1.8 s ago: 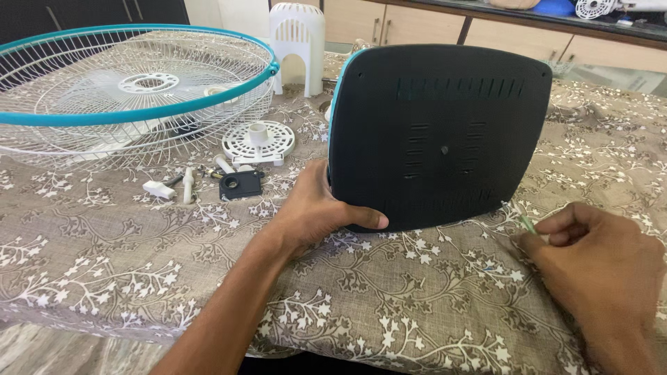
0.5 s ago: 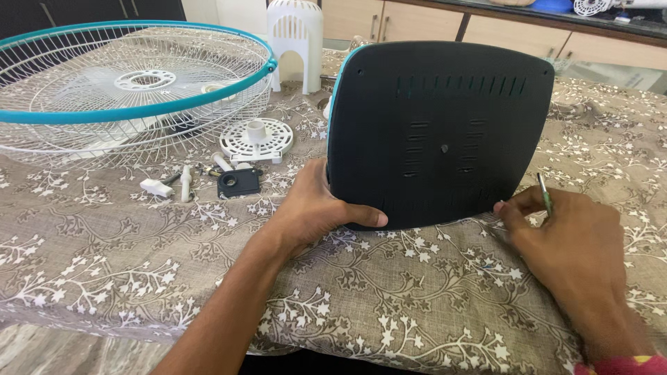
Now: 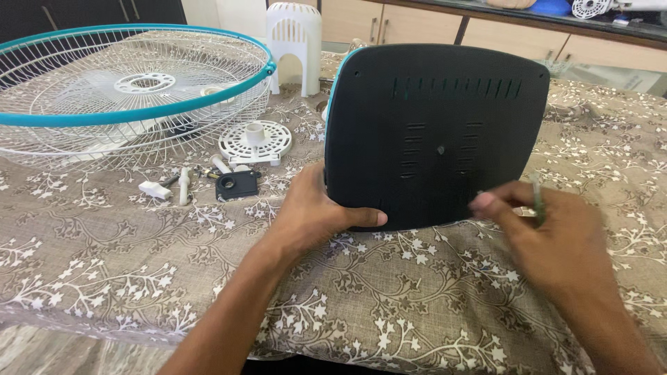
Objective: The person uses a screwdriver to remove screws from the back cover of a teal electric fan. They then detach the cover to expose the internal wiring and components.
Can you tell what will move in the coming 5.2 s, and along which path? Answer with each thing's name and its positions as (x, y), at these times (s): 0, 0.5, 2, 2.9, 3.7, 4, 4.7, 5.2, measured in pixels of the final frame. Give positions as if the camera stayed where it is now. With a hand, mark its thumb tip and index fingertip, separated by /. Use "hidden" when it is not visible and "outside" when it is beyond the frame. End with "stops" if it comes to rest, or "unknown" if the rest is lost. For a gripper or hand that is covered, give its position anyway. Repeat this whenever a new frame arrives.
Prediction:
green screwdriver: (539, 203) (423, 208) (436, 268) stops
black vented base cover: (435, 138) (430, 134) (431, 136) (443, 136) (489, 176) (545, 153) (634, 108) (571, 177)
teal fan base: (332, 96) (327, 86) (327, 86) (327, 86) (327, 86) (327, 86) (327, 86) (422, 139)
left hand: (381, 225)/(357, 174) (366, 198)/(361, 188) (374, 162)/(322, 115) (378, 175)/(324, 103) (374, 221)/(354, 204) (363, 218)/(361, 209) (339, 204)/(324, 196) (325, 183)/(313, 169)
right hand: (484, 204)/(487, 212) (385, 199)/(373, 229) (489, 151)/(560, 84) (506, 151)/(535, 102) (546, 193)/(558, 195) (560, 188)/(565, 188) (575, 196)/(570, 190) (580, 206)/(569, 193)

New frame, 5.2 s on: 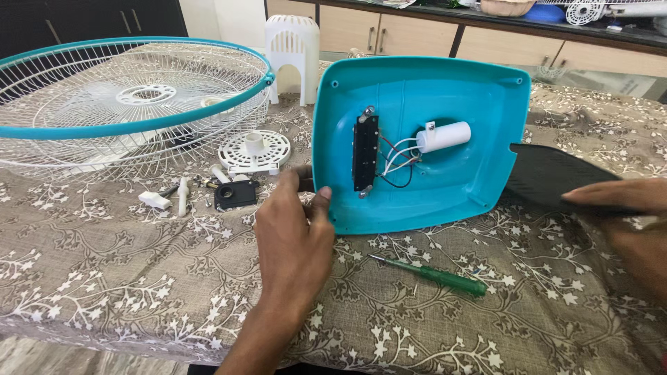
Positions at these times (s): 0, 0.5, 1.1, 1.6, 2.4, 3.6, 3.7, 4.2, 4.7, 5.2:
green screwdriver: (434, 275) (434, 275) (434, 275) (490, 213) (447, 131) (423, 131) (419, 131) (415, 145) (422, 134) (446, 137)
black vented base cover: (568, 181) (559, 188) (563, 209) stops
left hand: (325, 189)/(313, 175) (325, 183)/(313, 173) (355, 184)/(327, 168) (372, 183)/(345, 162) (366, 179)/(344, 161) (370, 181)/(346, 153) (372, 181)/(348, 152) (371, 181)/(346, 151) (376, 182)/(348, 157) (390, 190)/(361, 160)
right hand: (580, 210)/(569, 197) (574, 238)/(564, 213) (462, 264)/(469, 250) (470, 220)/(481, 216) (441, 121)/(452, 111) (405, 120)/(422, 110) (399, 119)/(418, 112) (407, 118)/(414, 93) (402, 123)/(432, 124) (439, 144)/(467, 126)

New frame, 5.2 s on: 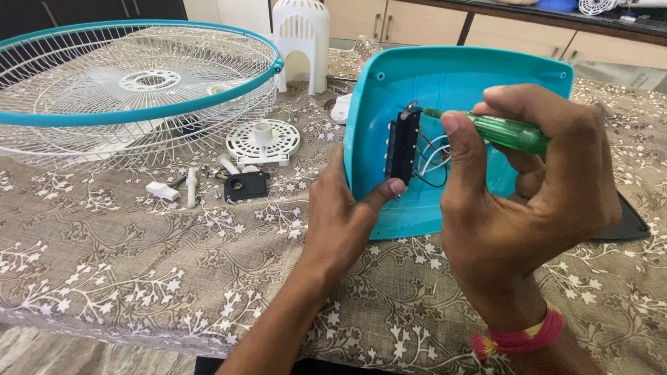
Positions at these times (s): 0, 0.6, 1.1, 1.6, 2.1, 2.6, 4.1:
green screwdriver: (486, 126) (487, 127) (483, 126) (484, 120) (480, 137) (487, 122) (462, 111)
right hand: (462, 135)/(494, 117) (464, 140)/(499, 112) (453, 131)/(486, 105) (468, 126)/(509, 107) (460, 121)/(483, 105) (497, 119)/(508, 97) (415, 106)/(427, 112)

